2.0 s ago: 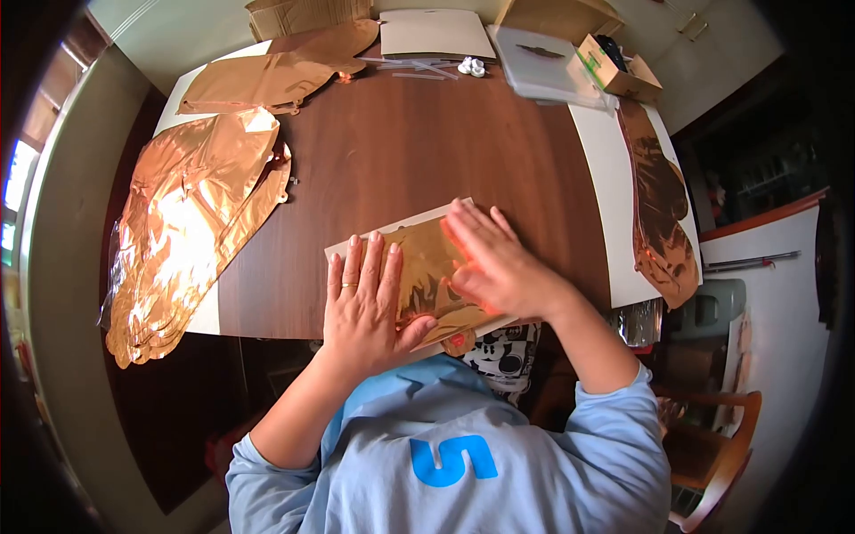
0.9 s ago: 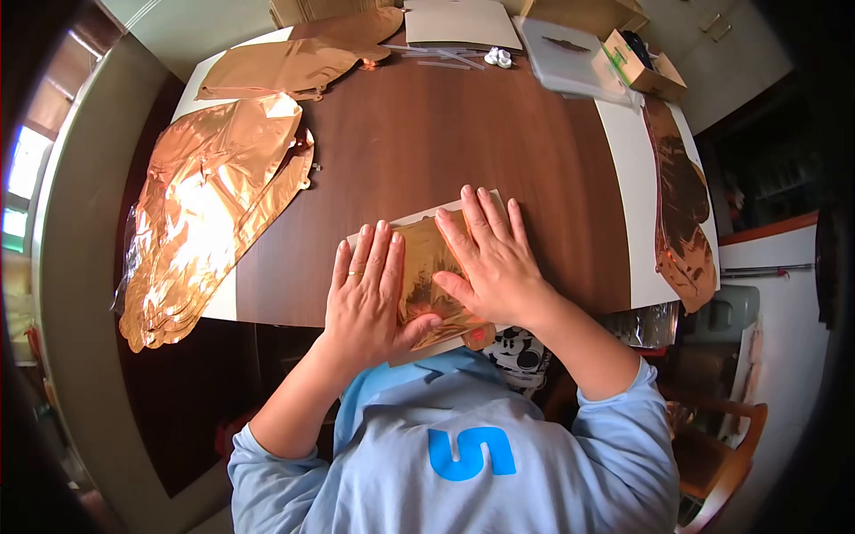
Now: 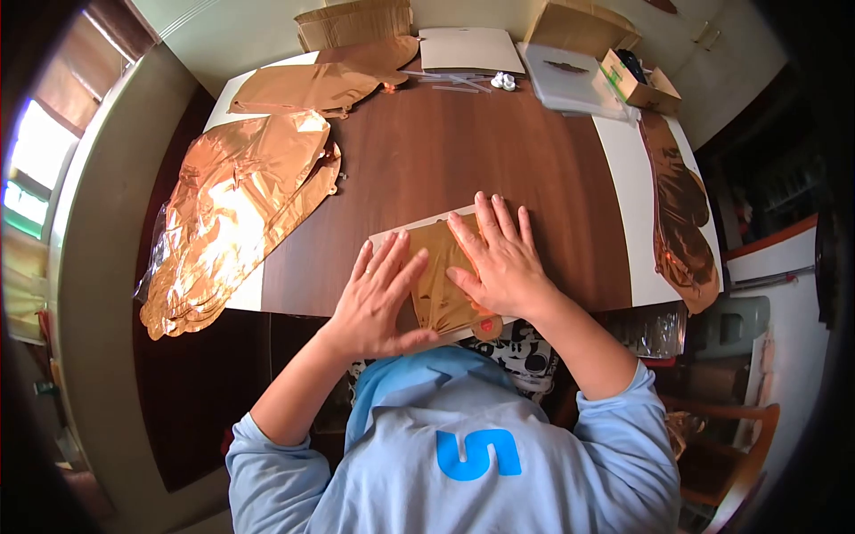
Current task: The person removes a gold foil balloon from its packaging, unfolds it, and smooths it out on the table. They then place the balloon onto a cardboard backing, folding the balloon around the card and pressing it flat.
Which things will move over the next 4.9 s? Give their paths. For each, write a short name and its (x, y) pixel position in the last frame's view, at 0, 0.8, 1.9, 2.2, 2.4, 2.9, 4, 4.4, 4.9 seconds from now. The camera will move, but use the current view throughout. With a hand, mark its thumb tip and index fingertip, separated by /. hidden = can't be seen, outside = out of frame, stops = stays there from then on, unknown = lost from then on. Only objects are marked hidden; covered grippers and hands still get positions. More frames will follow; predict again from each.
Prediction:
folded gold foil balloon: (437, 280) hidden (442, 278) (443, 272) (442, 272) (458, 252) (482, 240) stops
white cardboard backing card: (440, 275) (440, 275) (440, 275) (440, 275) (445, 275) (461, 258) (475, 255) stops
small white ribbon coil: hidden hidden hidden hidden hidden hidden (508, 79) (537, 169) (517, 204)
left hand: (437, 334)/(423, 250) (413, 352)/(430, 331) (415, 313)/(432, 270) (411, 299)/(431, 259) (415, 304)/(430, 270) (433, 277)/(447, 247) (451, 269)/(456, 248) (448, 274)/(454, 248) (437, 238)/(450, 228)

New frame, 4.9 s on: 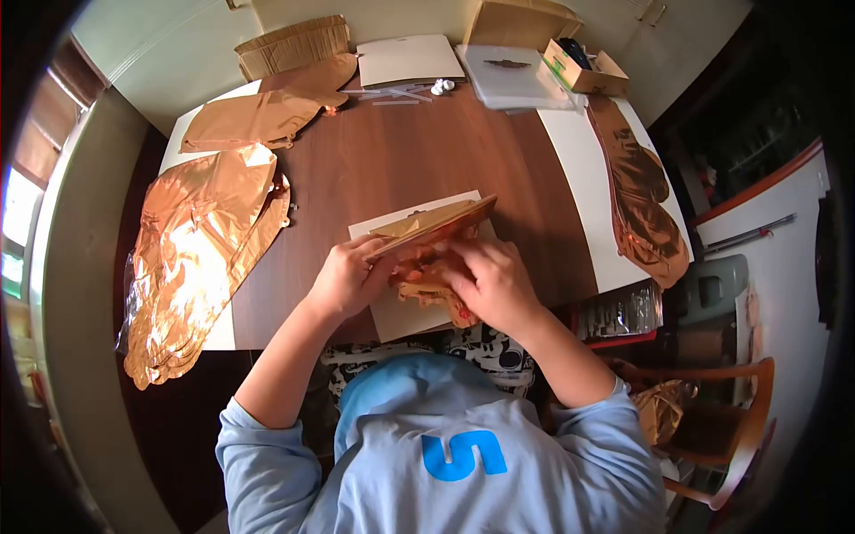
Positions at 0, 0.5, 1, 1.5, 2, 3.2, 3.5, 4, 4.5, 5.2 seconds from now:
folded gold foil balloon: (430, 256) (441, 270) (432, 252) (440, 253) (434, 255) (435, 260) (437, 268) (456, 267) (438, 265) (453, 267)
small white ribbon coil: (465, 213) (441, 262) hidden hidden hidden hidden hidden hidden hidden hidden
left hand: (390, 258)/(401, 246) (400, 255)/(409, 241) (399, 266)/(410, 249) (403, 275)/(410, 255) (393, 256)/(402, 239) (427, 305)/(420, 251) (451, 311)/(422, 227) (447, 311)/(434, 227) (433, 313)/(412, 225) unknown
right hand: (451, 279)/(455, 250) (475, 318)/(467, 307) (465, 247)/(488, 230) (520, 279)/(519, 248) (475, 321)/(466, 305) (458, 250)/(459, 202) (449, 253)/(447, 206) (481, 232)/(486, 181) (456, 248)/(460, 202) (472, 205)/(478, 208)

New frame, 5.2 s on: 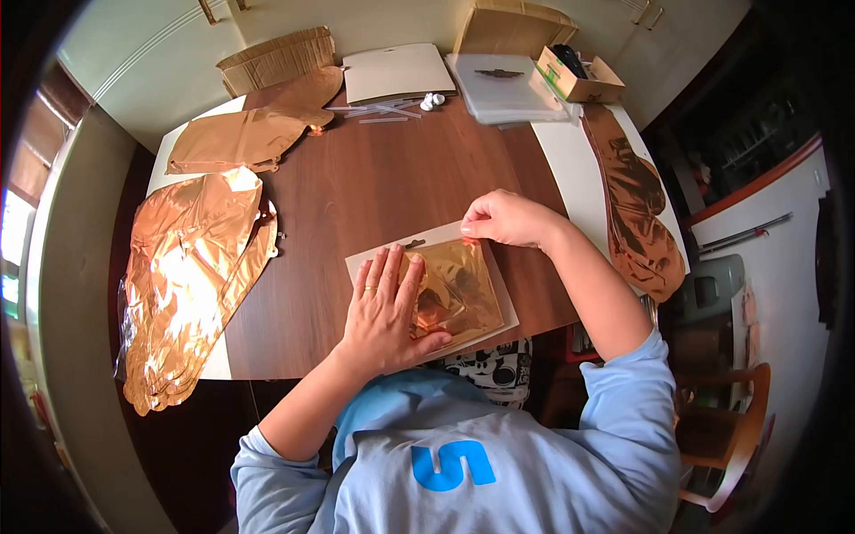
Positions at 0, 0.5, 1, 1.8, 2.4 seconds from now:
folded gold foil balloon: (445, 295) (427, 297) (422, 294) (436, 304) (459, 340)
white cardboard backing card: (425, 291) (423, 290) (423, 290) (427, 292) (454, 328)
right hand: (464, 231)/(470, 233) (430, 295)/(432, 241) (438, 291)/(447, 231) (475, 285)/(486, 252) (479, 365)/(470, 350)

